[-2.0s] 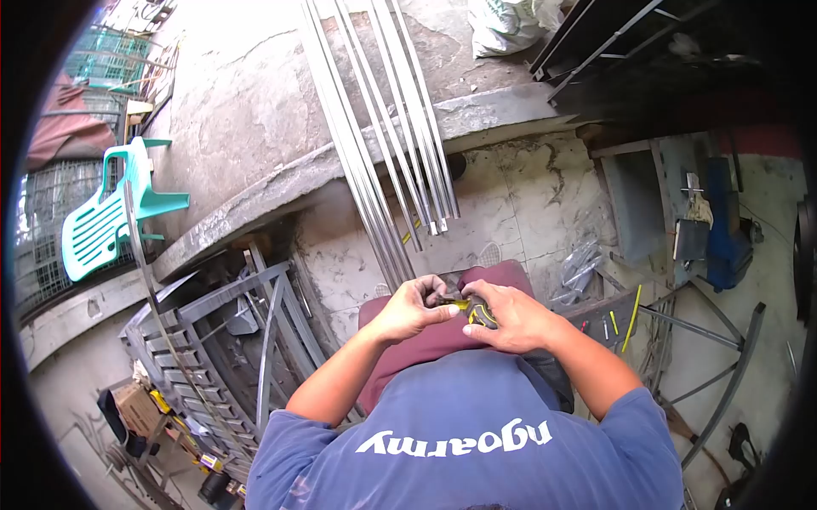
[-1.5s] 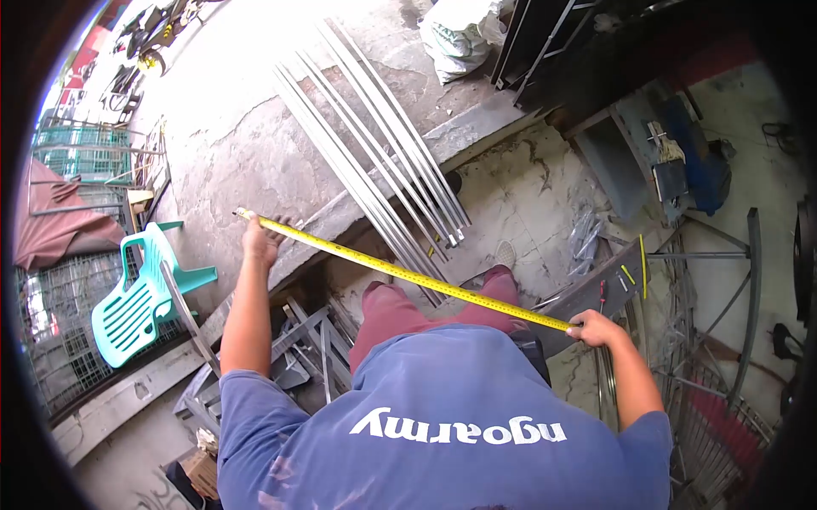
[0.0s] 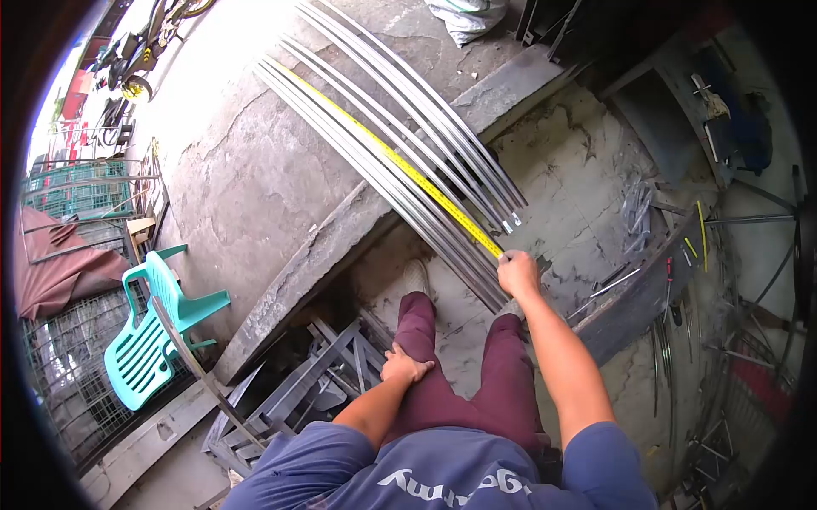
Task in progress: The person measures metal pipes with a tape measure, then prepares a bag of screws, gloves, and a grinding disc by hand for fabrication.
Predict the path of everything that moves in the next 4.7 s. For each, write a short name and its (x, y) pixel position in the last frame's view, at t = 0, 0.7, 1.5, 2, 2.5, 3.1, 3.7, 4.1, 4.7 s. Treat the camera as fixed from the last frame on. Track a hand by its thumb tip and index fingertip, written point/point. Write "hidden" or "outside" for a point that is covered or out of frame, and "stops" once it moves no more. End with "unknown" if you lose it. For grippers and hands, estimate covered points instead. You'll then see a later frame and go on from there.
yellow tape measure: (509, 261) (484, 209) (480, 218) (478, 228) (493, 247) (519, 276) (545, 308) stops
left hand: (432, 364)/(390, 344) (417, 347)/(386, 328) (405, 379)/(369, 342) (410, 362)/(377, 330) (410, 360)/(377, 329) (415, 361)/(383, 330) (420, 365)/(389, 333) (421, 366)/(392, 334) unknown
right hand: (501, 256)/(504, 259) (477, 207)/(481, 209) (475, 216)/(478, 220) (468, 225)/(476, 228) (480, 244)/(491, 246) (507, 268)/(517, 271) (541, 306)/(545, 304) (543, 311)/(544, 309) (542, 312)/(542, 311)

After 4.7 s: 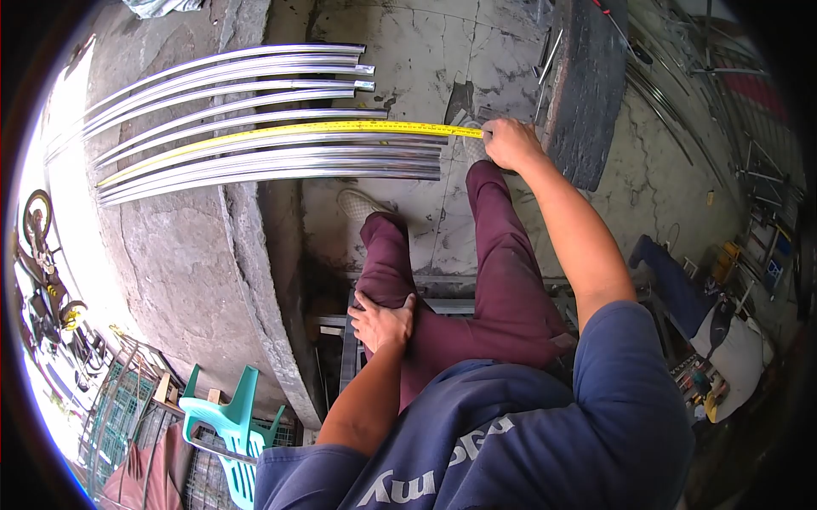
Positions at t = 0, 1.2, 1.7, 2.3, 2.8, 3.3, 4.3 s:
yellow tape measure: (493, 135) (527, 154) (589, 121) stops
bundle of long steel pipes: (251, 158) (251, 158) (251, 158) (251, 158) (250, 169) (242, 168) (201, 285)
right hand: (487, 135)/(487, 133) (485, 139)/(534, 97) (573, 100)/(606, 103) (623, 181)/(632, 148) (671, 285)/(673, 279) (669, 171)/(669, 153) (173, 375)/(186, 338)

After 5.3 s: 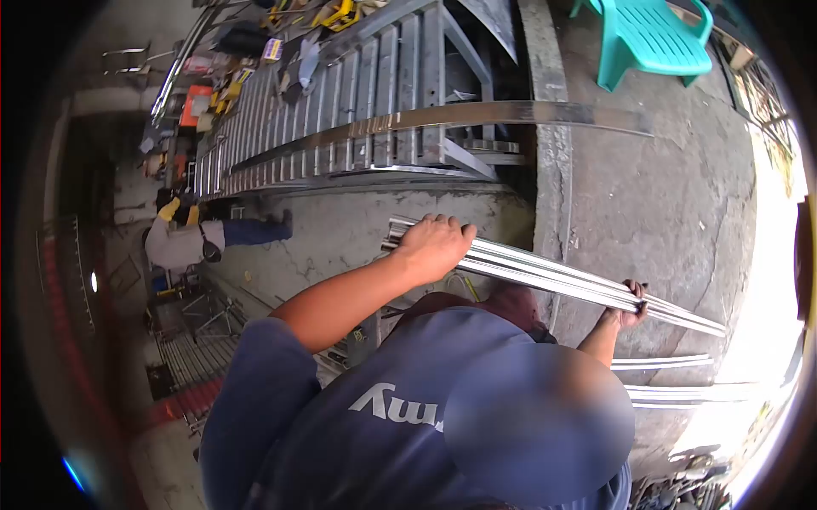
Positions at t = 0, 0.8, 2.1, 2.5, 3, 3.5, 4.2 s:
bundle of long steel pipes: (555, 278) (511, 240) (323, 101) (328, 103) (339, 104) (337, 104) (405, 102)
left hand: (436, 250)/(452, 232) (304, 217)/(301, 194) (258, 114)/(256, 96) (262, 116)/(258, 100) (273, 114)/(271, 97) (277, 122)/(270, 100) (275, 186)/(264, 163)

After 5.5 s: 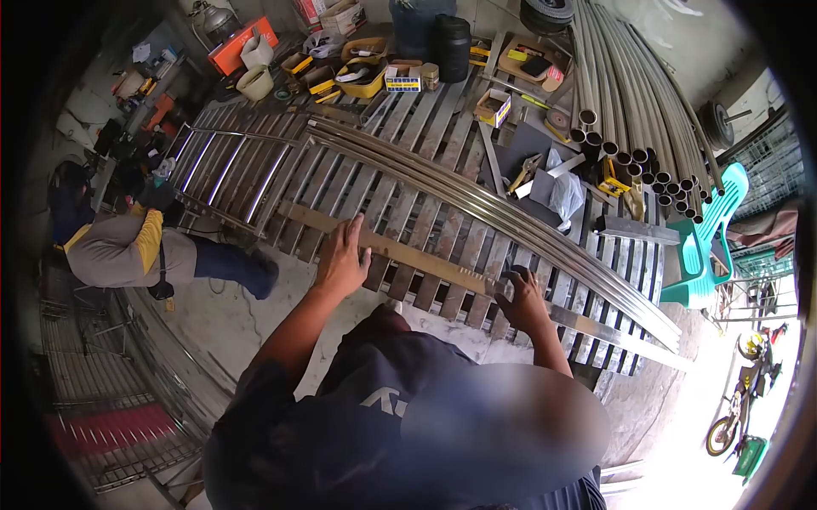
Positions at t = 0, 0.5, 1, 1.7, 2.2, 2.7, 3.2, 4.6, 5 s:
white plastic bag: (323, 46) (323, 46) (323, 46) (326, 41) (320, 32) (345, 75) (504, 287) (534, 275) (522, 266)
left hand: (367, 249)/(358, 215) (319, 70)/(313, 62) (313, 51)/(309, 49) (323, 32)/(318, 31) (313, 2)/(309, 4) (320, 1)/(334, 11) (490, 225)/(512, 219) (486, 271)/(495, 267) (478, 270)/(486, 266)
right hand: (499, 297)/(505, 275) (408, 144)/(420, 123) (399, 125)/(409, 113) unknown

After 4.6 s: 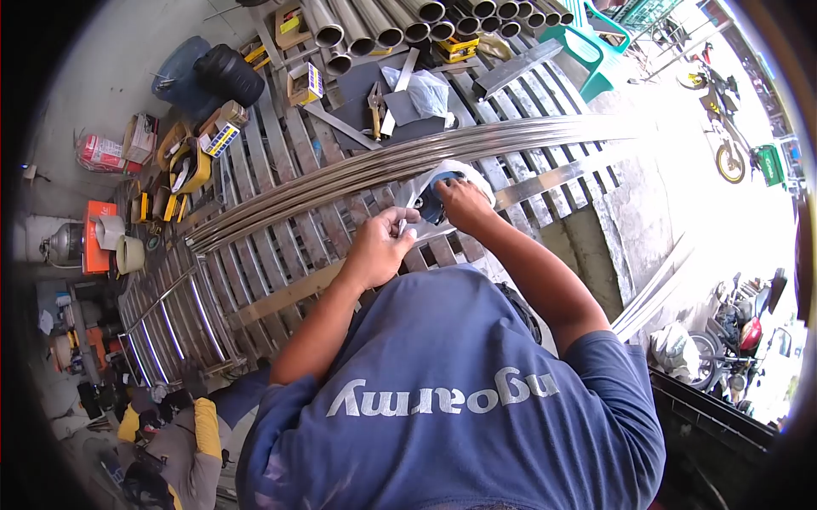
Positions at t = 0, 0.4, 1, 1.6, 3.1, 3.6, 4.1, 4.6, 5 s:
white plastic bag: (457, 191) (440, 193) stops
stack of blue flap grinding discs: (433, 201) (426, 202) (414, 206) (419, 203) (381, 262) (335, 266) (363, 290) (372, 286) (367, 281)
left hand: (411, 234)/(415, 221) (404, 238)/(408, 227) (392, 233)/(392, 222) (400, 255)/(340, 197) (406, 277)/(365, 236) (378, 283)/(316, 228) (372, 331)/(370, 239) (375, 336)/(393, 259) (361, 329)/(383, 247)
right hand: (449, 201)/(444, 191) (429, 225)/(418, 209) (420, 213)/(409, 199) (448, 211)/(420, 197) (381, 275)/(362, 213) (375, 309)/(339, 233) (388, 316)/(333, 269) (391, 313)/(340, 256) (388, 311)/(344, 249)

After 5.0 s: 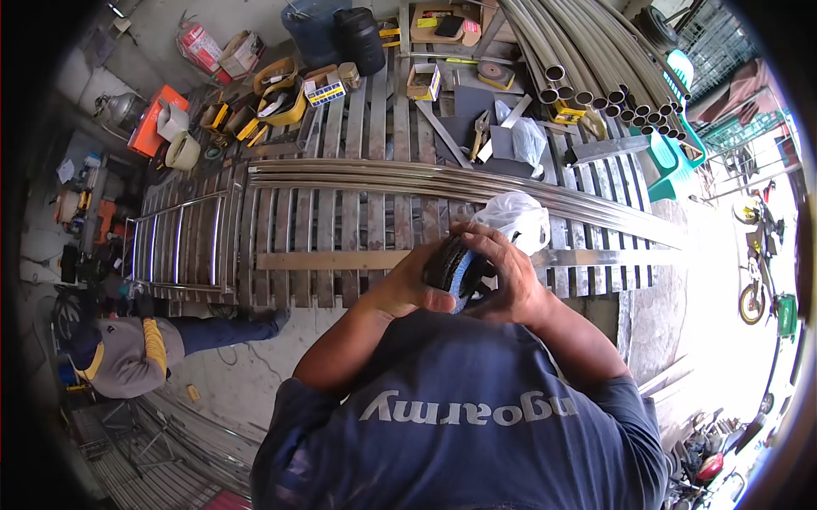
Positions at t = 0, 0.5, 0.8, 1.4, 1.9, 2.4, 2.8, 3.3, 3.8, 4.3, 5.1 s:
stack of blue flap grinding discs: (457, 272) (479, 260) (489, 249) (491, 232) (456, 102) outside outside outside outside hidden hidden
left hand: (448, 308)/(478, 250) (475, 297)/(494, 233) (498, 294)/(492, 233) (502, 262)/(475, 203) (434, 124)/(418, 114) outside outside outside (479, 178)/(469, 168) (498, 250)/(508, 235) (498, 251)/(502, 248)
right hand: (459, 306)/(466, 234) (464, 300)/(495, 217) (467, 287)/(511, 208) (484, 263)/(511, 190) (492, 249)/(559, 176) (571, 277)/(630, 237) unknown

